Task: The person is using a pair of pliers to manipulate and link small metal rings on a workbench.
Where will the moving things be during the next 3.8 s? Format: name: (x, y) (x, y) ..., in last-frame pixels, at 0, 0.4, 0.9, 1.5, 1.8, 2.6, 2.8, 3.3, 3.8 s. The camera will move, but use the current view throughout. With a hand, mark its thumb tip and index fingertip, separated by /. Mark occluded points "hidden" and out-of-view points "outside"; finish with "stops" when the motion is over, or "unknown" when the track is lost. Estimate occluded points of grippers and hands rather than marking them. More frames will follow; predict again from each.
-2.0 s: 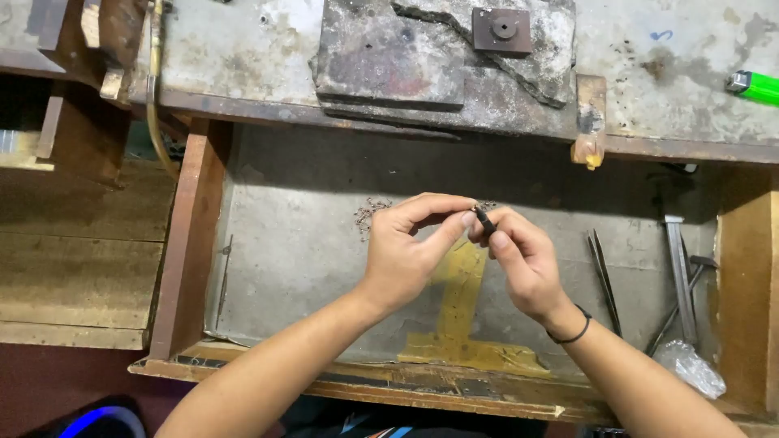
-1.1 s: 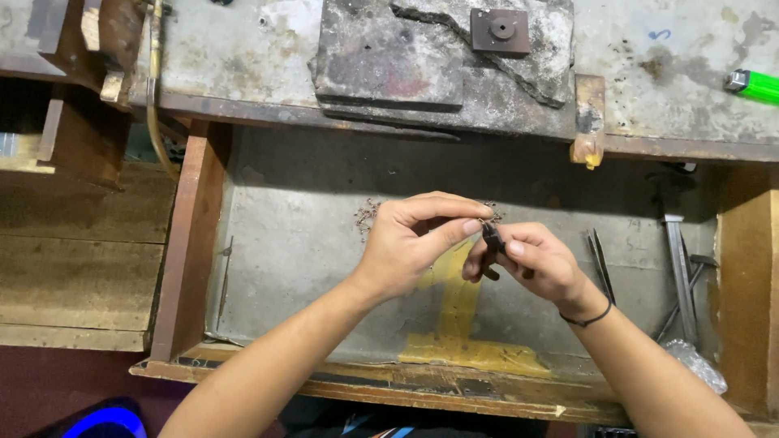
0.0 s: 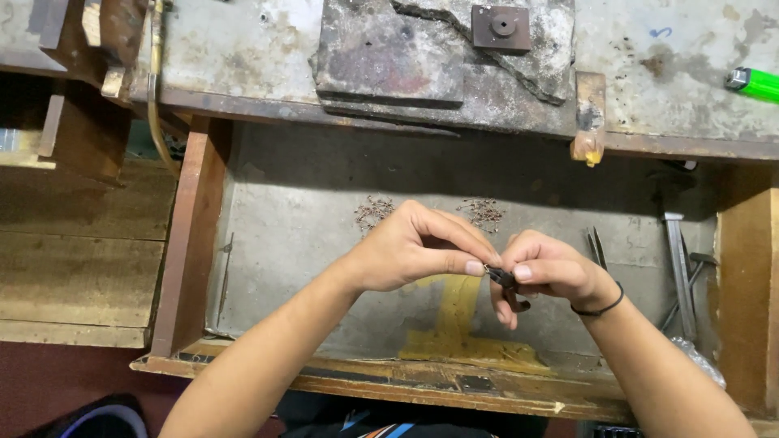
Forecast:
small black pliers: (506, 281) (506, 283) (495, 260) (485, 215) (483, 215) (492, 203) (494, 210) stops
tiny metal wire link: (487, 268) (487, 271) (477, 237) (467, 201) (466, 201) (469, 190) hidden hidden hidden
left hand: (485, 272)/(497, 256) (485, 275)/(497, 258) (480, 246)/(490, 230) (464, 210)/(464, 194) (464, 207)/(465, 194) (444, 183)/(446, 163) (419, 183)/(419, 179) (391, 209)/(397, 206) (397, 203)/(402, 203)
right hand: (513, 279)/(533, 302) (512, 277)/(536, 301) (504, 253)/(512, 283) (497, 215)/(493, 250) (497, 215)/(495, 250) (503, 205)/(514, 235) (504, 216)/(521, 237) stops

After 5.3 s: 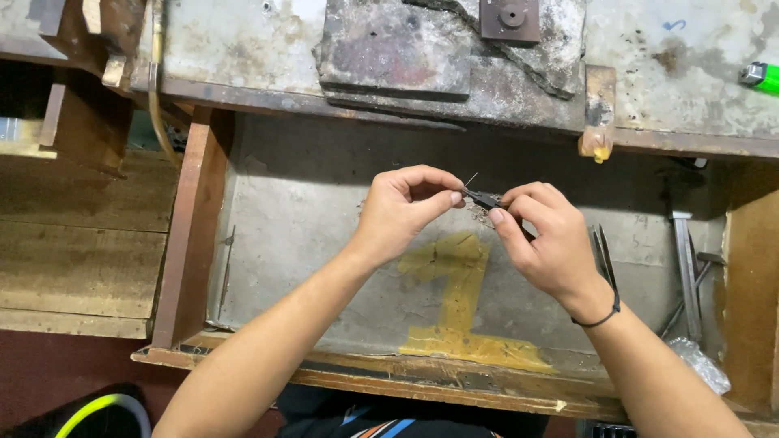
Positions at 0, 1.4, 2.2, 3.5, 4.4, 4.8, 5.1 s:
small black pliers: (491, 203) (494, 200) (502, 198) (525, 191) (522, 200) (513, 205) (511, 205)
tiny metal wire link: (467, 185) (468, 190) (471, 186) (469, 205) (478, 207) stops
left hand: (460, 198)/(463, 183) (463, 200)/(462, 188) (462, 200)/(469, 181) (466, 210)/(470, 154) (473, 208)/(481, 194) stops
right hand: (495, 207)/(510, 230) (499, 202)/(509, 227) (501, 202)/(517, 221) (492, 210)/(510, 228) (481, 218)/(487, 208) (472, 223)/(480, 214) (469, 223)/(478, 216)

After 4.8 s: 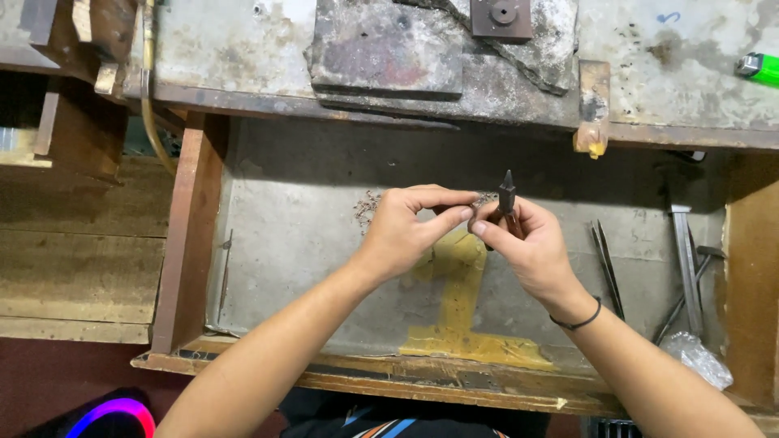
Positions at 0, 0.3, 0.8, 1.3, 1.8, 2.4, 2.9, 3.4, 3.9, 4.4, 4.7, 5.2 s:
small black pliers: (508, 203) (506, 203) (507, 204) (506, 206) (508, 205) (495, 221) (494, 217) (486, 204) (483, 206) (482, 206) (485, 205) (492, 214)
tiny metal wire link: (475, 206) (474, 207) (474, 205) (472, 205) (468, 207) (471, 214) (474, 209) (468, 191) (465, 192) (466, 189) (467, 189) (474, 196)
left hand: (470, 212)/(479, 192) (468, 212)/(478, 196) (471, 209)/(478, 190) (469, 209)/(474, 193) (464, 206)/(469, 197) (470, 209)/(477, 202) (471, 207)/(476, 194) (460, 192)/(461, 178) stops
right hand: (467, 222)/(475, 213) (464, 223)/(473, 215) (466, 224)/(475, 216) (466, 223)/(473, 214) (475, 217)/(480, 212) (468, 230)/(472, 230) (466, 227)/(470, 224) (484, 208)/(497, 239) (480, 211)/(496, 240) (480, 210)/(500, 244) (481, 208)/(501, 242) (488, 218)/(494, 248)

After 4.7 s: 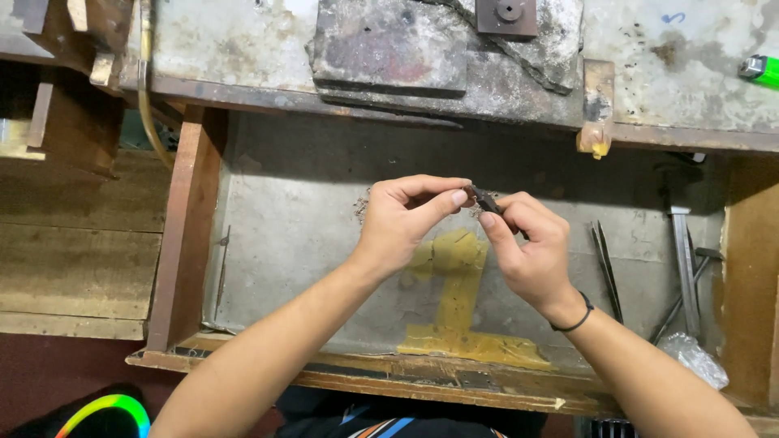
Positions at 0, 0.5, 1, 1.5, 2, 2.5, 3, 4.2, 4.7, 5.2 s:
small black pliers: (489, 204) (495, 214) (491, 230) (494, 232) (493, 230) (492, 229) (493, 219) (494, 219) (490, 223) (496, 248)
tiny metal wire link: (471, 189) (479, 195) (485, 200) (486, 203) (485, 201) (484, 201) (478, 197) (479, 198) (480, 202) (489, 228)
left hand: (467, 194)/(467, 178) (468, 193)/(470, 176) (469, 204)/(479, 191) (471, 206)/(479, 188) (474, 204)/(479, 186) (473, 202)/(479, 186) (469, 207)/(472, 189) (470, 208)/(473, 194) (473, 207)/(478, 195) (475, 228)/(488, 211)
right hand: (485, 208)/(505, 242) (492, 218)/(498, 248) (507, 228)/(463, 247) (511, 227)/(478, 258) (508, 228)/(472, 260) (505, 226)/(476, 263) (496, 223)/(493, 252) (497, 222)/(495, 252) (498, 228)/(494, 261) (509, 246)/(475, 273)

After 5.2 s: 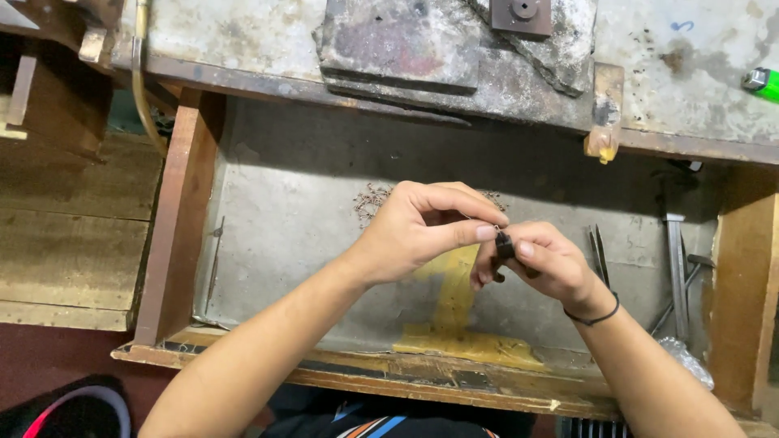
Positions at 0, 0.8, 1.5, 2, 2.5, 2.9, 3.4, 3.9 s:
small black pliers: (504, 249) (507, 288) (504, 291) (504, 235) (502, 216) (500, 214) (499, 209) (511, 205)
tiny metal wire link: (500, 230) (499, 278) (497, 280) (493, 213) (490, 202) (485, 201) (481, 193) hidden
left hand: (487, 229)/(502, 212) (492, 283)/(509, 262) (492, 283)/(508, 265) (483, 219)/(492, 203) (484, 207)/(494, 194) (479, 203)/(492, 194) (470, 190)/(483, 184) (389, 185)/(388, 184)
right hand: (519, 248)/(481, 274) (515, 284)/(531, 307) (511, 284)/(522, 315) (515, 238)/(504, 266) (514, 220)/(503, 250) (507, 215)/(513, 248) (509, 210)/(517, 247) (516, 212)/(534, 233)

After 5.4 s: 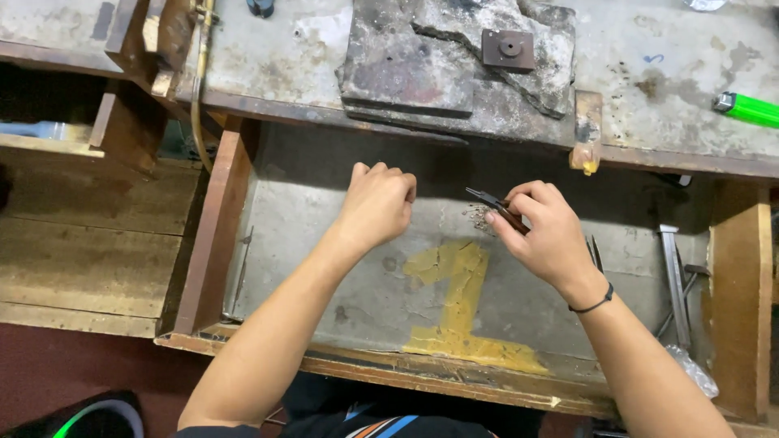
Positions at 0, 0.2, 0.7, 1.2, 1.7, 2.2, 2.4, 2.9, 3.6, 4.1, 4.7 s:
small black pliers: (497, 206) (493, 207) (489, 217) (481, 220) (483, 215) (490, 206) (489, 206) (488, 209) (494, 208) (499, 204) (498, 202)
tiny metal wire link: hidden hidden hidden hidden (457, 190) (466, 183) (468, 185) (470, 189) stops
left hand: (402, 203)/(407, 207) (394, 200)/(401, 203) (389, 199)/(398, 202) (390, 203)/(396, 201) (444, 193)/(454, 185) (462, 192)/(464, 179) (464, 196)/(465, 182) (463, 202)/(466, 190) (466, 201)/(469, 188) (466, 204)/(468, 192) (470, 201)/(474, 185)
right hand: (491, 214)/(514, 228) (490, 216)/(510, 229) (483, 225)/(503, 233) (478, 228)/(500, 236) (480, 224)/(498, 236) (490, 213)/(502, 231) (490, 213)/(502, 232) (488, 216)/(503, 236) (491, 210)/(505, 230) (499, 207)/(508, 229) (499, 207)/(510, 228)

